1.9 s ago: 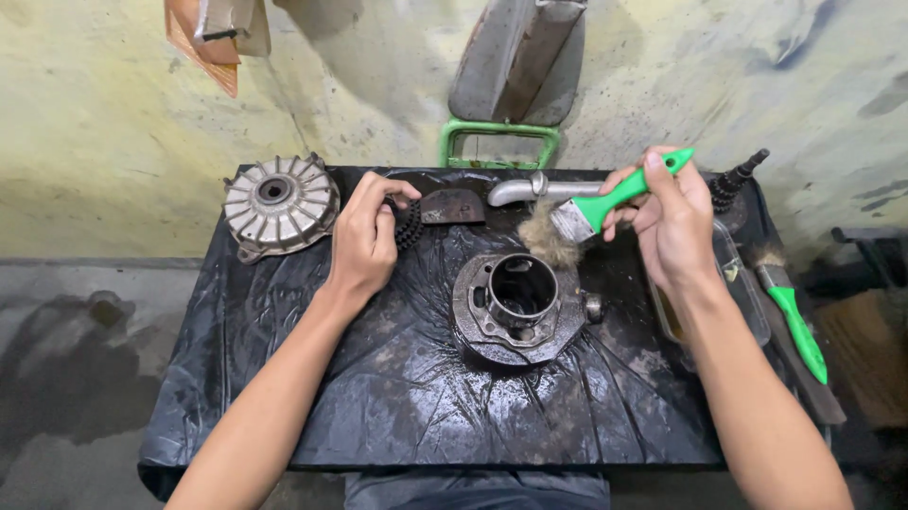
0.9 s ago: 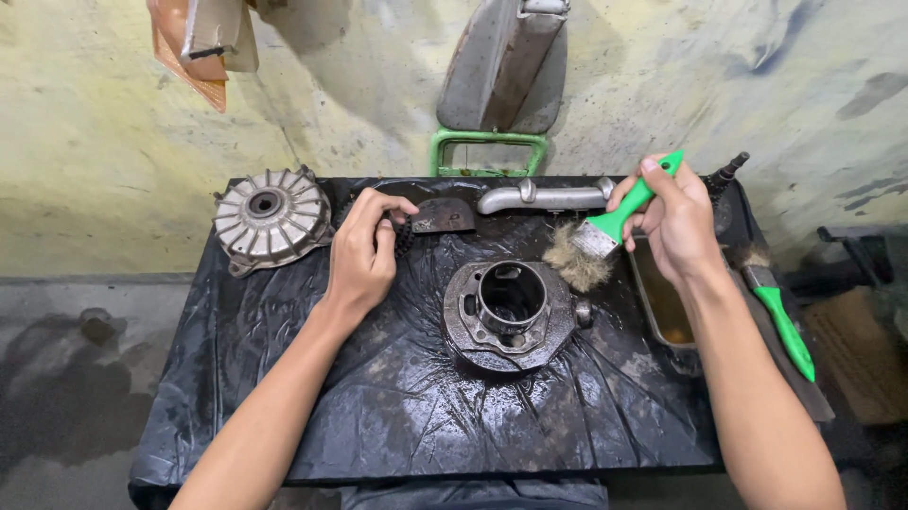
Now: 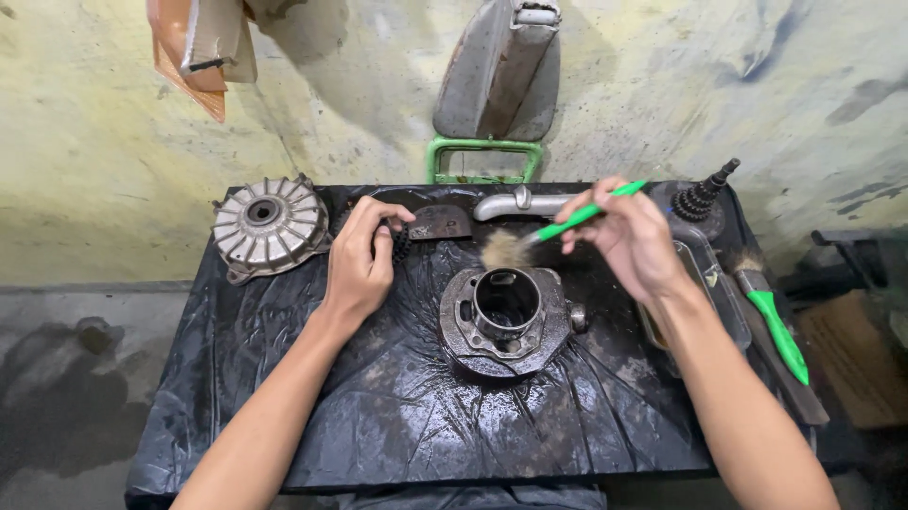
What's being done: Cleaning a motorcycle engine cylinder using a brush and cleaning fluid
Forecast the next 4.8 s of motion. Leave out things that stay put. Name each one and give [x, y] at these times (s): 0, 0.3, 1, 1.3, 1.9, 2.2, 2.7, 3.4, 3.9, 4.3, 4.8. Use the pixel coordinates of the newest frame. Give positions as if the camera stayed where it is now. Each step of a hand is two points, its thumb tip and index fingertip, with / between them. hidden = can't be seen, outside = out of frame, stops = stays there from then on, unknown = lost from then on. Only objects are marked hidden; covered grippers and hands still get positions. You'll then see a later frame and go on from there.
green-handled paintbrush: [559, 228] [568, 230] [535, 242] [567, 234] [606, 234] [619, 225] [617, 229] [611, 236] [604, 234] [607, 277] [614, 261]
right hand: [602, 197]/[594, 200] [607, 189]/[604, 193] [571, 209]/[563, 207] [602, 194]/[602, 190] [639, 185]/[642, 179] [665, 167]/[667, 163] [660, 165]/[659, 162] [642, 166]/[638, 166] [637, 167]/[634, 166] [594, 202]/[585, 208] [614, 181]/[606, 189]

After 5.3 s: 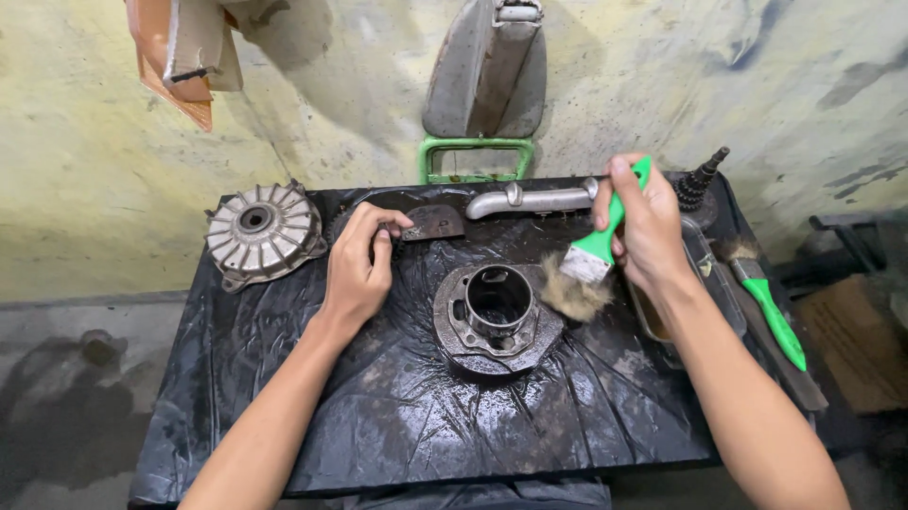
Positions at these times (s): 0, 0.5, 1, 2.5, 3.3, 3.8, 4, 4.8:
green-handled paintbrush: [600, 241] [594, 242] [588, 265] [610, 365] [555, 422] [618, 406] [500, 413] [506, 401]
right hand: [622, 160]/[606, 168] [622, 160]/[608, 171] [590, 185]/[581, 196] [654, 344]/[684, 347] [563, 438]/[587, 438] [626, 403]/[657, 417] [510, 433]/[534, 432] [514, 418]/[527, 428]

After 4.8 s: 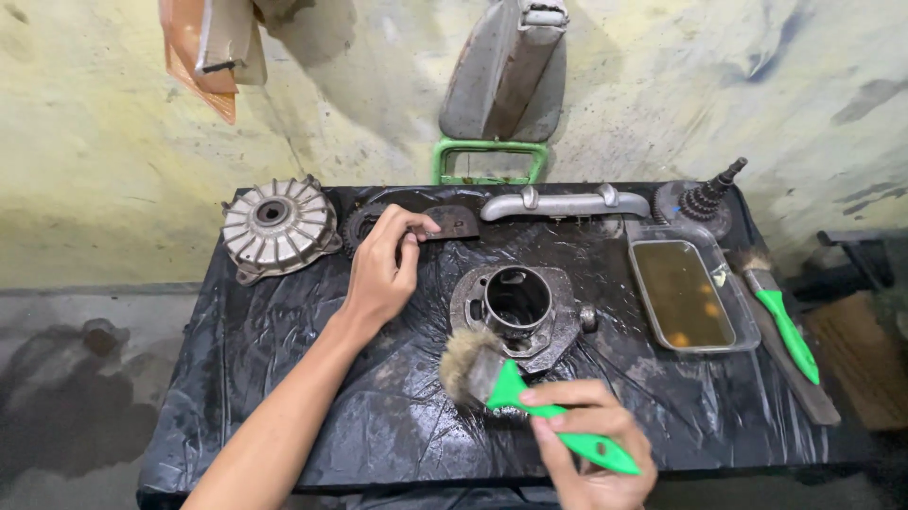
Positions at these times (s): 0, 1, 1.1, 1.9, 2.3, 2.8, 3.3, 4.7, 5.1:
green-handled paintbrush: [531, 401] [524, 419] [507, 417] [524, 414] [494, 299] [484, 258] [498, 234] [614, 392] [491, 392]
right hand: [538, 418]/[551, 428] [530, 438]/[557, 453] [510, 433]/[538, 450] [532, 424]/[553, 440] [491, 314]/[510, 301] [476, 239]/[490, 225] [489, 215]/[496, 199] [603, 406]/[637, 421] [489, 427]/[509, 428]

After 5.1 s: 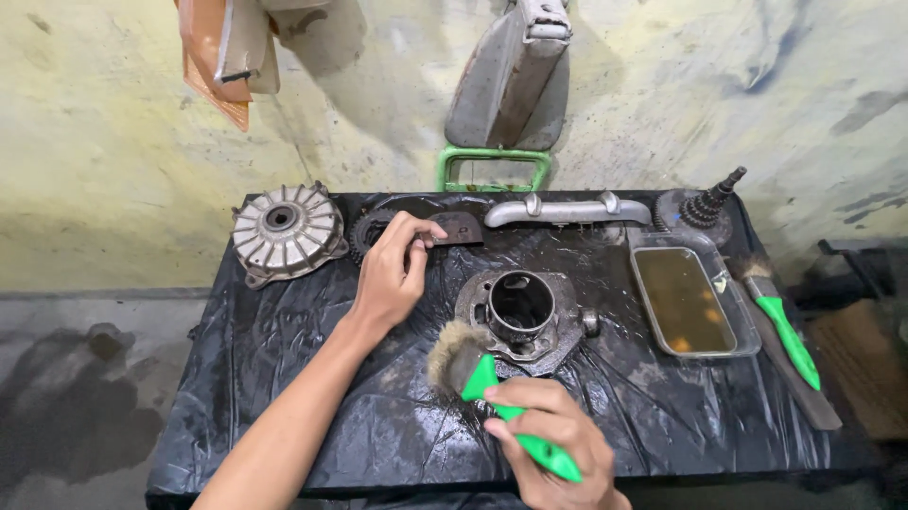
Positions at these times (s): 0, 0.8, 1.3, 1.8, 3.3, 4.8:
green-handled paintbrush: [495, 394] [653, 351] [654, 367] [665, 318] [661, 355] [647, 366]
left hand: [415, 245]/[441, 239] [417, 246]/[441, 239] [418, 244]/[443, 239] [417, 246]/[442, 238] [394, 243]/[424, 246] [403, 246]/[432, 249]
right hand: [492, 428]/[512, 429] [687, 341]/[708, 342] [690, 359]/[712, 361] [701, 312]/[723, 315] [698, 345]/[719, 346] [684, 352]/[699, 353]

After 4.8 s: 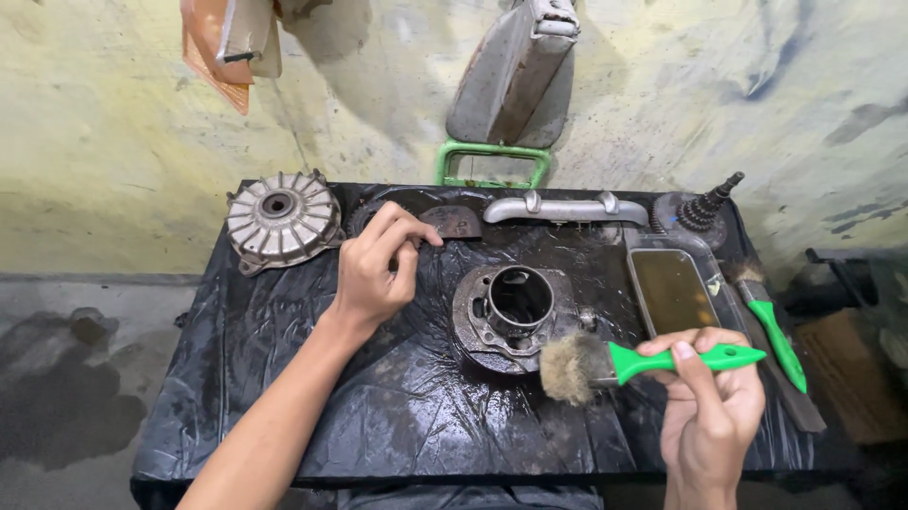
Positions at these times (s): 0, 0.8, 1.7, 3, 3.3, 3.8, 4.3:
green-handled paintbrush: [644, 363] [655, 314] [630, 274] [635, 288] [618, 279] [596, 245] [487, 282]
left hand: [404, 237]/[433, 241] [405, 239]/[434, 242] [408, 240]/[437, 244] [416, 233]/[446, 245] [416, 232]/[446, 245] [413, 230]/[443, 239] [393, 218]/[423, 222]
right hand: [681, 349]/[696, 350] [689, 300]/[712, 303] [654, 272]/[679, 276] [659, 283]/[686, 294] [639, 275]/[664, 287] [614, 234]/[638, 236] [481, 272]/[495, 260]

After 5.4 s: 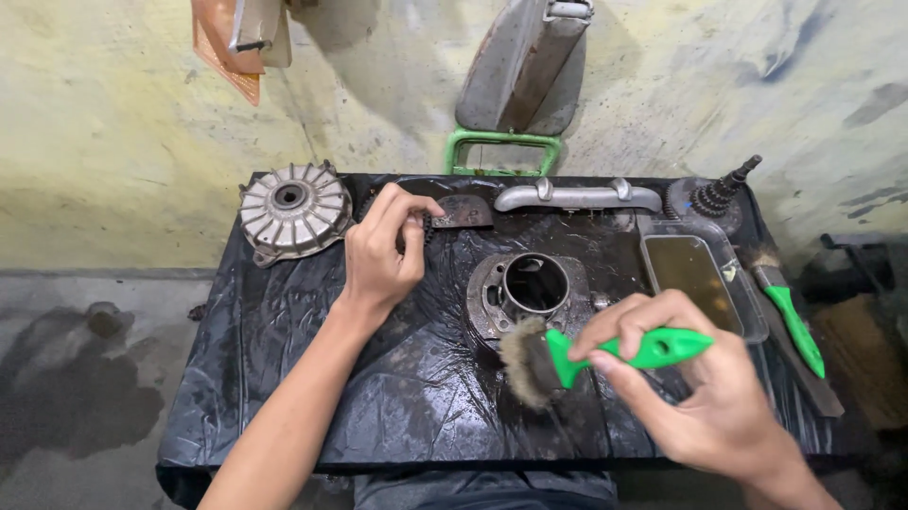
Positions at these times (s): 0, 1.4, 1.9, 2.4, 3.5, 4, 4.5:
green-handled paintbrush: [590, 354] [518, 295] [503, 273] [504, 278] [609, 222] [674, 282] [652, 305]
right hand: [603, 360]/[628, 358] [521, 299]/[540, 298] [503, 272]/[520, 272] [500, 262]/[521, 265] [613, 191]/[634, 194] [705, 271]/[737, 282] [678, 309]/[701, 325]

